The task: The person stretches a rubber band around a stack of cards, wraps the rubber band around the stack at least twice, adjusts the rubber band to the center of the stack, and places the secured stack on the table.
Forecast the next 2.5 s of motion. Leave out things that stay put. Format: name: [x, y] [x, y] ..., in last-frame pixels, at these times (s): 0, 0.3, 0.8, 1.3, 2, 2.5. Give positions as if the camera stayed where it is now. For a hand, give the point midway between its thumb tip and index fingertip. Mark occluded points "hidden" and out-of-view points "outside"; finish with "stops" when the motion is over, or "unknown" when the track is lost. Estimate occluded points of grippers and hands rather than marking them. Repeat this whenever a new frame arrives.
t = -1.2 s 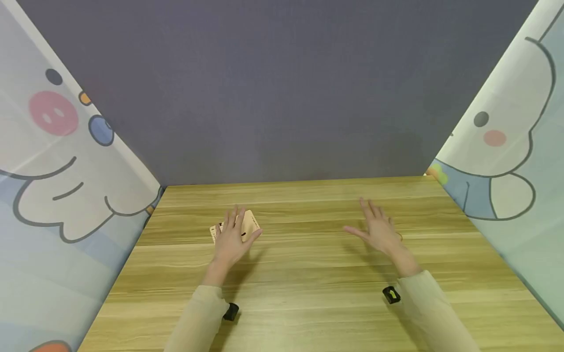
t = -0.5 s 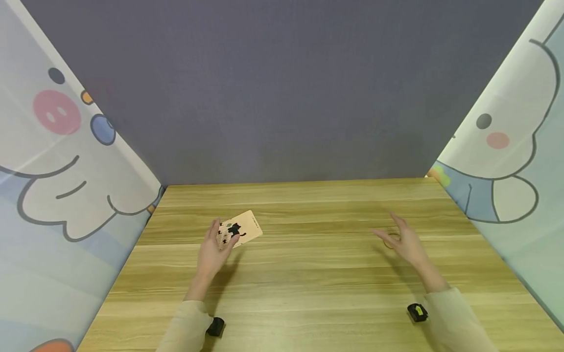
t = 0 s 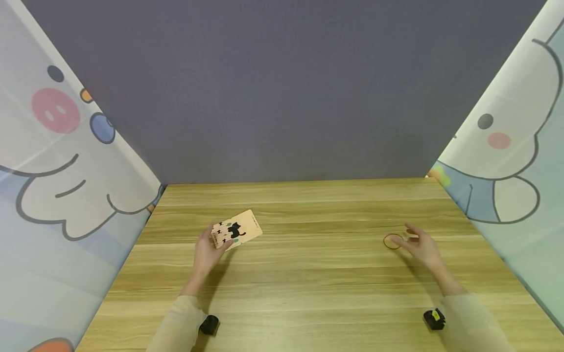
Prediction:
right hand: [406, 233] [407, 237] [404, 240] [404, 243] [408, 245] [404, 241]

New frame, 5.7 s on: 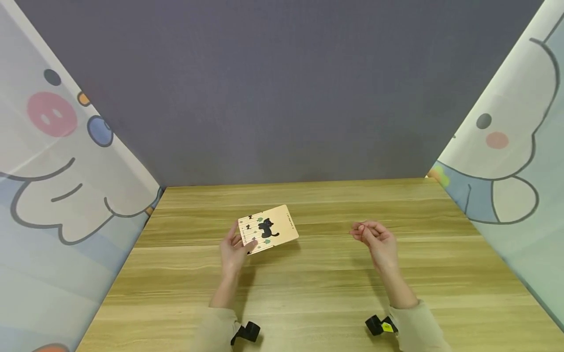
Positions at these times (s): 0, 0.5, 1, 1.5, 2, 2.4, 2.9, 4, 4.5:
stack of beige cards with black cat print: [268, 229] [281, 230] [287, 229] [289, 227] [297, 225] [303, 228] [307, 233] [314, 249] [317, 254]
red rubber band: [360, 229] [355, 224] [347, 229] [341, 229] [331, 233] [328, 229] [328, 232] [336, 233] [339, 239]
left hand: [243, 235] [257, 235] [263, 235] [265, 232] [272, 228] [277, 230] [282, 233] [291, 243] [292, 246]
right hand: [365, 231] [360, 226] [345, 233] [342, 231] [329, 233] [326, 228] [326, 221] [334, 193] [336, 201]

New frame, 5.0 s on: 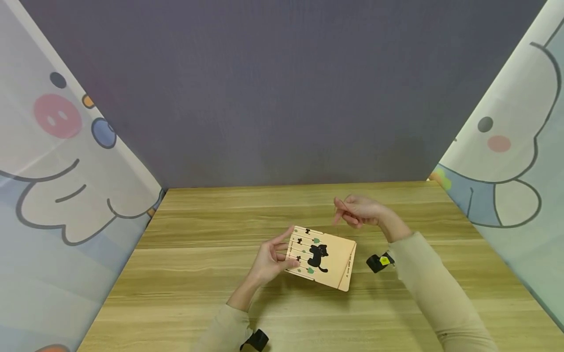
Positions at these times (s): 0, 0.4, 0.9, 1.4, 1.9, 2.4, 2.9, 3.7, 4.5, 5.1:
stack of beige cards with black cat print: [321, 257] [321, 259] [318, 255] [311, 247] [304, 236] [303, 234] [304, 232] [306, 229] [306, 219] [303, 216]
red rubber band: [347, 250] [347, 252] [345, 251] [336, 248] [329, 238] [329, 235] [330, 233] [332, 228] [328, 216] [325, 213]
left hand: [296, 249] [296, 249] [294, 246] [288, 240] [279, 233] [277, 233] [277, 231] [278, 228] [277, 223] [275, 218]
right hand: [336, 215] [326, 219] [326, 233] [330, 237] [332, 236] [330, 241] [329, 241] [331, 240] [340, 226] [339, 224]

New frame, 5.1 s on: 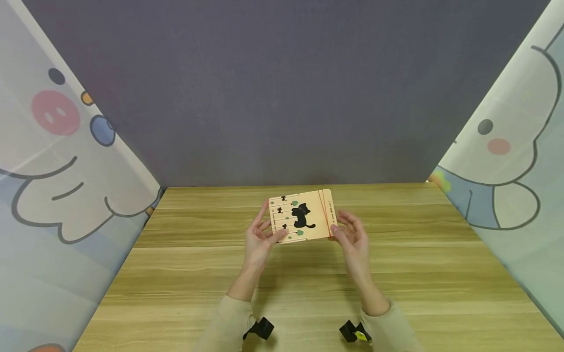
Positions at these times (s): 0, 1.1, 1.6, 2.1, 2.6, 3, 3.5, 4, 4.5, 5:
right hand: [339, 224] [328, 235] [321, 238] [325, 239] [313, 242] [312, 251] [328, 233] [328, 205] stops

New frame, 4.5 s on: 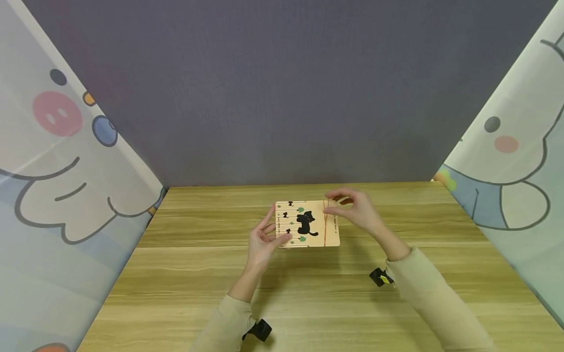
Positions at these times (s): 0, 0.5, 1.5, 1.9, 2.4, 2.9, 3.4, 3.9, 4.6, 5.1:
right hand: [326, 206] [328, 209] [322, 210] [322, 206] [322, 210] [326, 205] [322, 209] [323, 206] [337, 197] [349, 211]

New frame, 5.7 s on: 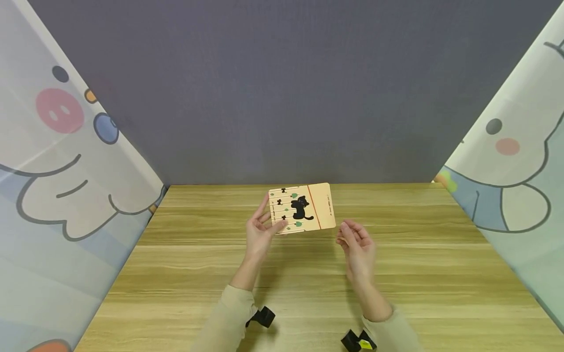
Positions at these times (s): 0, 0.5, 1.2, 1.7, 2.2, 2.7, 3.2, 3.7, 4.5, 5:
stack of beige cards with black cat print: [302, 208] [304, 207] [310, 210] [311, 211] [312, 212] [310, 212] [312, 214] [312, 214] [313, 217] [313, 220]
red rubber band: [314, 207] [316, 206] [320, 209] [320, 210] [320, 211] [318, 211] [318, 213] [319, 214] [320, 218] [320, 220]
left hand: [276, 209] [277, 208] [284, 210] [284, 211] [285, 213] [283, 213] [286, 214] [286, 214] [286, 217] [287, 219]
right hand: [347, 229] [331, 233] [314, 237] [325, 238] [315, 237] [318, 240] [311, 241] [314, 246] [325, 213] [323, 198]

